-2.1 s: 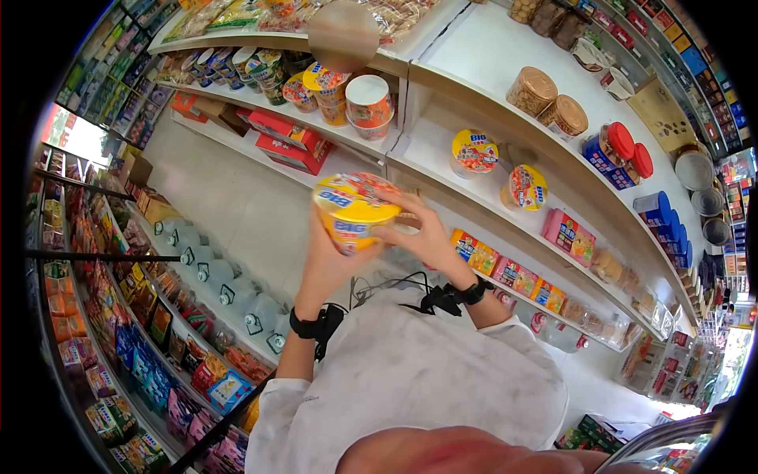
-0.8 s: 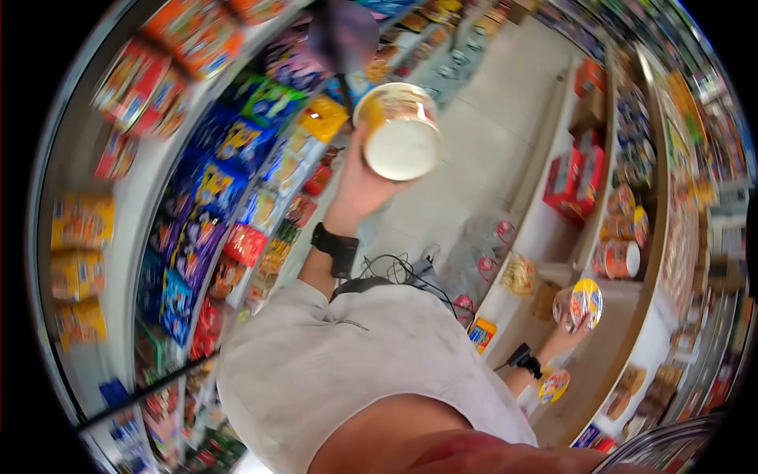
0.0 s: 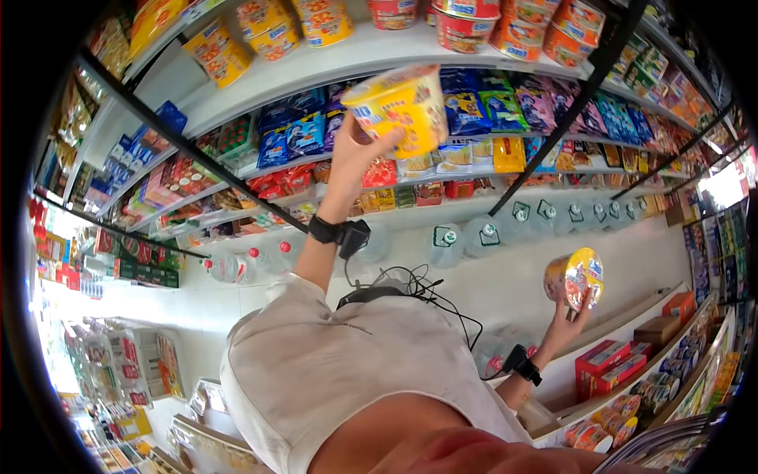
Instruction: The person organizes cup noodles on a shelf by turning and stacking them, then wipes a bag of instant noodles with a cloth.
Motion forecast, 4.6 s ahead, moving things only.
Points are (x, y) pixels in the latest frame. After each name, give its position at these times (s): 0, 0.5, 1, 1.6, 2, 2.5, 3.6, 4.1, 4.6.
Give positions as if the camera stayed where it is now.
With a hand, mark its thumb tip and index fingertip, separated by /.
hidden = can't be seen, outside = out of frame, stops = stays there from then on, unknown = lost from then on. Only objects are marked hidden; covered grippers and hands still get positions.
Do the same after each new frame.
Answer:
yellow BIG noodle cup: (400, 111) (262, 55) (294, 42) (321, 40) (297, 45) (297, 45) (297, 45) (315, 47) (319, 51)
yellow BIG noodle cup: (574, 278) (514, 211) (442, 159) (387, 68) (318, 9) (270, 23) (306, 4) (309, 8) (306, 12)
left hand: (401, 133)/(383, 106) (288, 69)/(250, 55) (316, 54)/(270, 43) (316, 52)/(305, 27) (294, 56)/(261, 34) (272, 51)/(234, 27) (288, 7)/outside (287, 22)/(280, 16) (294, 42)/(284, 29)
right hand: (563, 294)/(590, 289) (514, 239)/(550, 226) (451, 198)/(494, 179) (424, 98)/(452, 63) (357, 10)/outside (310, 37)/(336, 10) (327, 28)/(345, 2) (337, 30)/(347, 9) (336, 36)/(346, 17)

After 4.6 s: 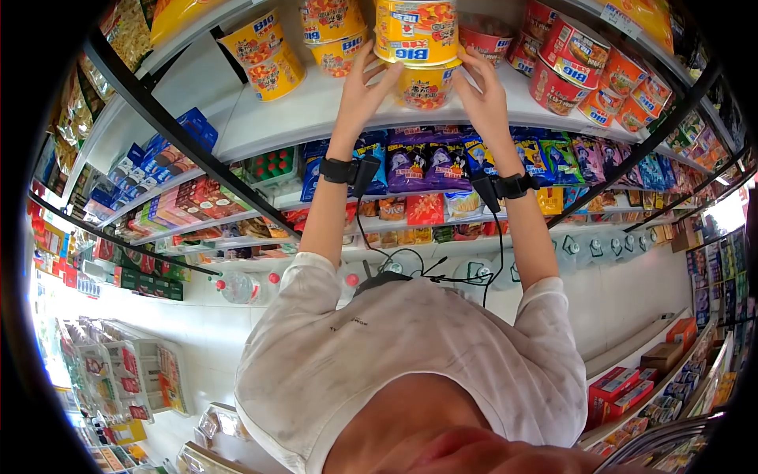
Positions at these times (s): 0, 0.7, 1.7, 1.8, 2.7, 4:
yellow BIG noodle cup: hidden hidden outside outside outside (598, 324)
left hand: (402, 68)/(375, 43) (392, 71)/(373, 43) (382, 91)/(377, 72) (407, 114)/(414, 105) (643, 308)/(639, 305) (593, 322)/(590, 299)
right hand: (455, 76)/(465, 52) (439, 75)/(454, 50) (637, 336)/(641, 324) (638, 384)/(640, 376) outside (592, 354)/(610, 336)

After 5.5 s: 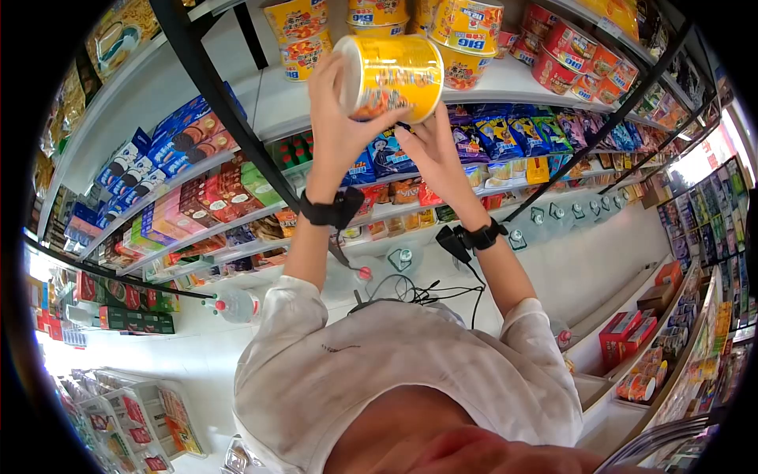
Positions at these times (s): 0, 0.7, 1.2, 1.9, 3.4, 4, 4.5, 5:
yellow BIG noodle cup: (391, 78) (391, 62) (385, 64) (391, 68) stops
yellow BIG noodle cup: hidden hidden hidden hidden (694, 372) (694, 372) (696, 374) (704, 337)
yellow BIG noodle cup: hidden hidden hidden hidden (726, 316) (718, 354) (720, 354) (716, 346)
left hand: (401, 112)/(346, 52) (408, 65)/(399, 35) (387, 70)/(355, 46) (361, 55)/(343, 46) (688, 235)/(688, 237) (703, 322)/(703, 324) (701, 362)/(711, 352) (715, 319)/(712, 326)
right hand: (402, 131)/(422, 90) (417, 96)/(426, 66) (412, 96)/(417, 69) (597, 219)/(598, 207) (702, 311)/(702, 325) (715, 352)/(719, 366) (713, 364)/(711, 378) (705, 360)/(703, 372)

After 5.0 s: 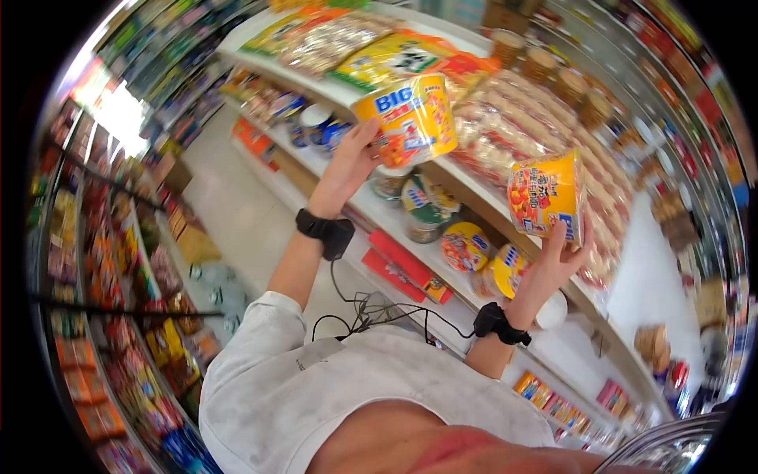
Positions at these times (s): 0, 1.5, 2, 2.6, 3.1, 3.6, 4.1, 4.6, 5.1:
yellow BIG noodle cup: (409, 121) outside outside outside hidden hidden hidden hidden hidden
yellow BIG noodle cup: (547, 198) outside outside hidden hidden hidden hidden hidden hidden
left hand: (370, 120)/(389, 118) outside outside outside unknown
right hand: (560, 223)/(585, 214) outside outside unknown

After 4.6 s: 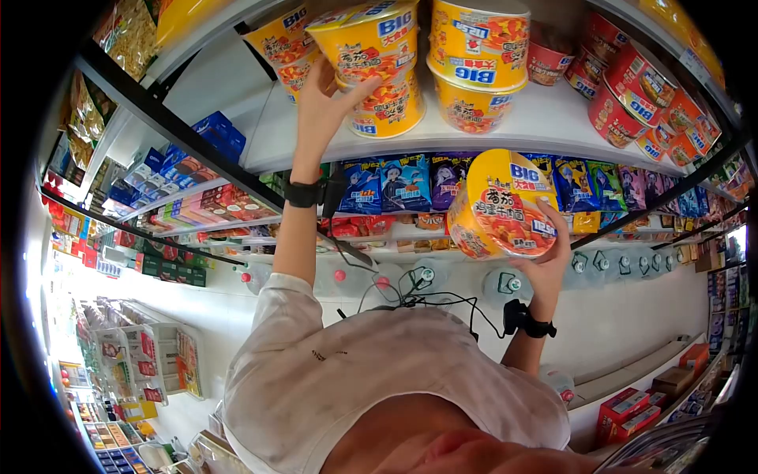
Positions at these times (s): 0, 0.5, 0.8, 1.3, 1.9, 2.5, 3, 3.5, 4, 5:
yellow BIG noodle cup: (503, 206) (474, 214) (469, 224) (301, 144) (259, 123) (282, 110) (290, 109) (279, 113) (290, 113) (278, 110)
left hand: (376, 83)/(347, 53) (371, 88)/(342, 57) (373, 103)/(359, 75) (238, 170)/(247, 138) (268, 156)/(207, 121) (288, 140)/(254, 106) (289, 134)/(246, 108) (285, 142)/(255, 110) (261, 148)/(245, 129) (287, 132)/(242, 107)
right hand: (505, 261)/(542, 203) (463, 276)/(512, 211) (451, 283)/(503, 219) (293, 210)/(309, 119) (279, 149)/(278, 115) (288, 121)/(280, 104) (308, 122)/(299, 102) (302, 138)/(303, 100) (285, 126)/(326, 81) (252, 77)/(266, 33)

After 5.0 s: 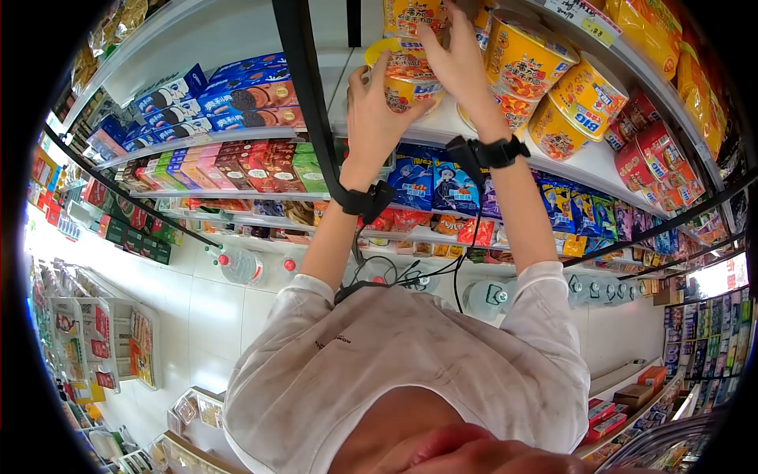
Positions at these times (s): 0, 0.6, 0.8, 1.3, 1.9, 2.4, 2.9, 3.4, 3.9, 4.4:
yellow BIG noodle cup: (407, 76) (405, 79) (409, 82) (414, 100) (414, 100) (414, 100) (409, 95) (414, 96) (404, 91) (415, 95)
yellow BIG noodle cup: (415, 17) (402, 13) (400, 14) (411, 33) (436, 24) (431, 31) (421, 35) (423, 35) (410, 36) (421, 42)
left hand: (425, 102)/(386, 55) (400, 105)/(360, 55) (405, 104)/(367, 60) (420, 108)/(363, 61) (447, 70)/(349, 19) (436, 43)/(374, 5) (370, 63)/(365, 47) (385, 68)/(373, 47) (367, 59)/(374, 42) (375, 66)/(377, 46)
right hand: (418, 32)/(447, 1) (414, 7)/outside (420, 17)/outside (462, 64)/(476, 29) (451, 82)/(492, 34) (423, 85)/(472, 50) (431, 93)/(457, 62) (430, 95)/(462, 63) (418, 102)/(460, 68) (427, 107)/(464, 71)

